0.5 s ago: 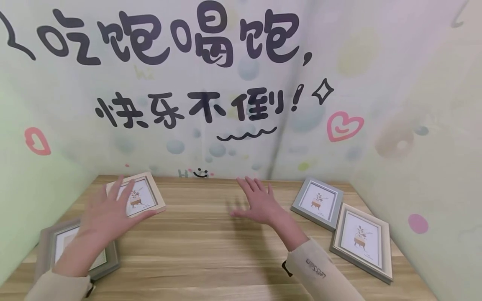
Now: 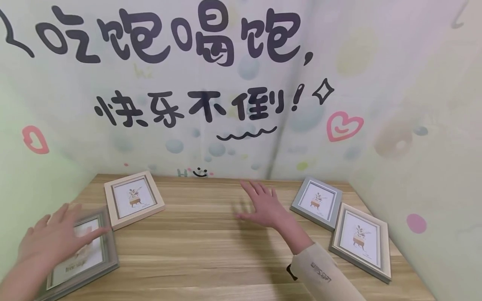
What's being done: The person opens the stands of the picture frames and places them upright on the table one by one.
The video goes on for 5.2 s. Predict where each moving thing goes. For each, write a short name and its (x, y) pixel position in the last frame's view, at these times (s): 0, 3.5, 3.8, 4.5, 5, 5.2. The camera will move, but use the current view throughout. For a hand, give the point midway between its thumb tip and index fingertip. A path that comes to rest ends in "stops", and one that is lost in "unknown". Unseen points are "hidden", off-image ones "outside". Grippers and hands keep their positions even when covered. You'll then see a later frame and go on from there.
gray-brown picture frame with bouquet photo: (78, 253) hidden hidden (146, 211) (181, 212) (189, 212)
right hand: (238, 198) (245, 211) unknown

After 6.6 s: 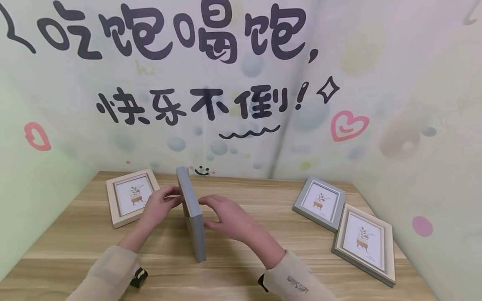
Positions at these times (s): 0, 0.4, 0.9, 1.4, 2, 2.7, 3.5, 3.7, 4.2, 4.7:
gray-brown picture frame with bouquet photo: (191, 214) (191, 215) (192, 214) (192, 214) (193, 214) (193, 214) (193, 214) (192, 214) (196, 213) (202, 199)
right hand: (199, 211) (199, 213) (197, 211) (198, 212) (199, 212) (209, 218) (210, 242) (208, 248) (209, 244) (214, 227)

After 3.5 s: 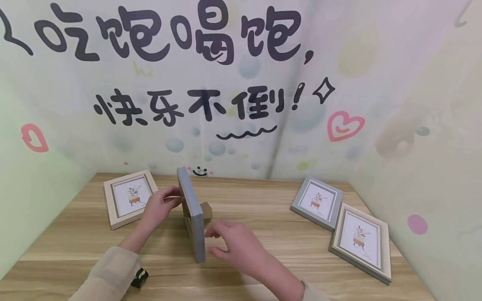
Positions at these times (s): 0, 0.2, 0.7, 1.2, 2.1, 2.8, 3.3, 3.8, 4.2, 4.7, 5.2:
gray-brown picture frame with bouquet photo: (191, 214) (190, 214) (193, 213) (200, 199) (219, 170) (221, 173) stops
left hand: (183, 194) (183, 195) (183, 194) (182, 186) (190, 170) (197, 168) (196, 169) (176, 171) (159, 180) (144, 194) (138, 205)
right hand: (207, 242) (206, 247) (207, 244) (212, 226) (237, 174) (240, 169) (240, 170) (240, 174) (223, 182) (196, 194) (176, 201)

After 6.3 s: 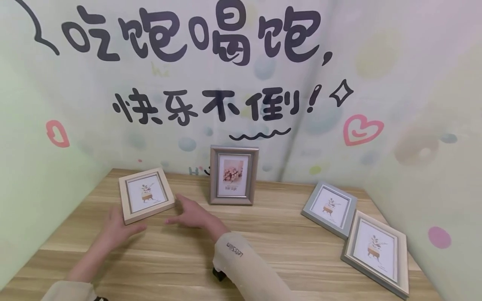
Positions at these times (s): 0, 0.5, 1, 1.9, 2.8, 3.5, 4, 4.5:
cream picture frame with plant drawing: (147, 195) (147, 195) (149, 196) (151, 195) (156, 195) (157, 196) (159, 186) (162, 179)
left hand: (136, 215) (137, 216) (130, 216) (126, 211) (134, 214) (133, 215) (135, 211) (138, 208)
right hand: (170, 206) (168, 207) (172, 205) (177, 199) (182, 196) (183, 197) (186, 194) (191, 194)

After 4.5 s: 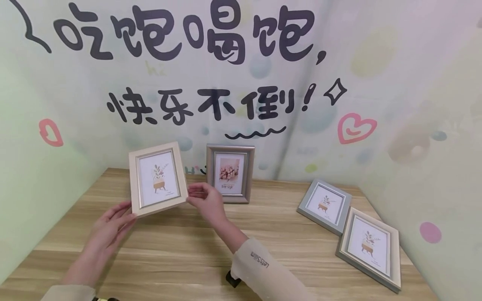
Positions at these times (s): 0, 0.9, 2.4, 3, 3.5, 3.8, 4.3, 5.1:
cream picture frame with plant drawing: (158, 179) (173, 182) (186, 200) (184, 201) (180, 202) stops
left hand: (134, 208) (147, 209) (164, 210) (188, 192) (188, 198) (182, 198) (172, 199) (165, 195)
right hand: (187, 193) (197, 206) (205, 228) (204, 229) (201, 231) (199, 231) (200, 221) (186, 205)

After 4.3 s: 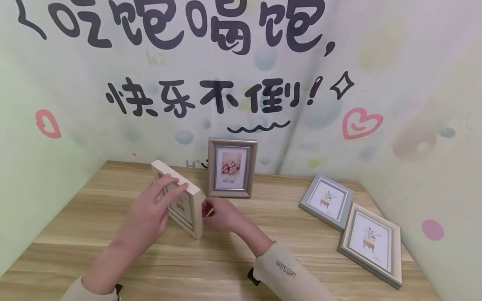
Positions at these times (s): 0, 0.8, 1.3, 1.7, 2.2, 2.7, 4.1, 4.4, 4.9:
left hand: (175, 195) (167, 191) (165, 190) (166, 191) (166, 196) (168, 196) (176, 199) stops
right hand: (202, 216) (188, 200) (184, 192) (182, 194) (184, 201) (190, 201) (202, 211) (204, 212) (209, 211)

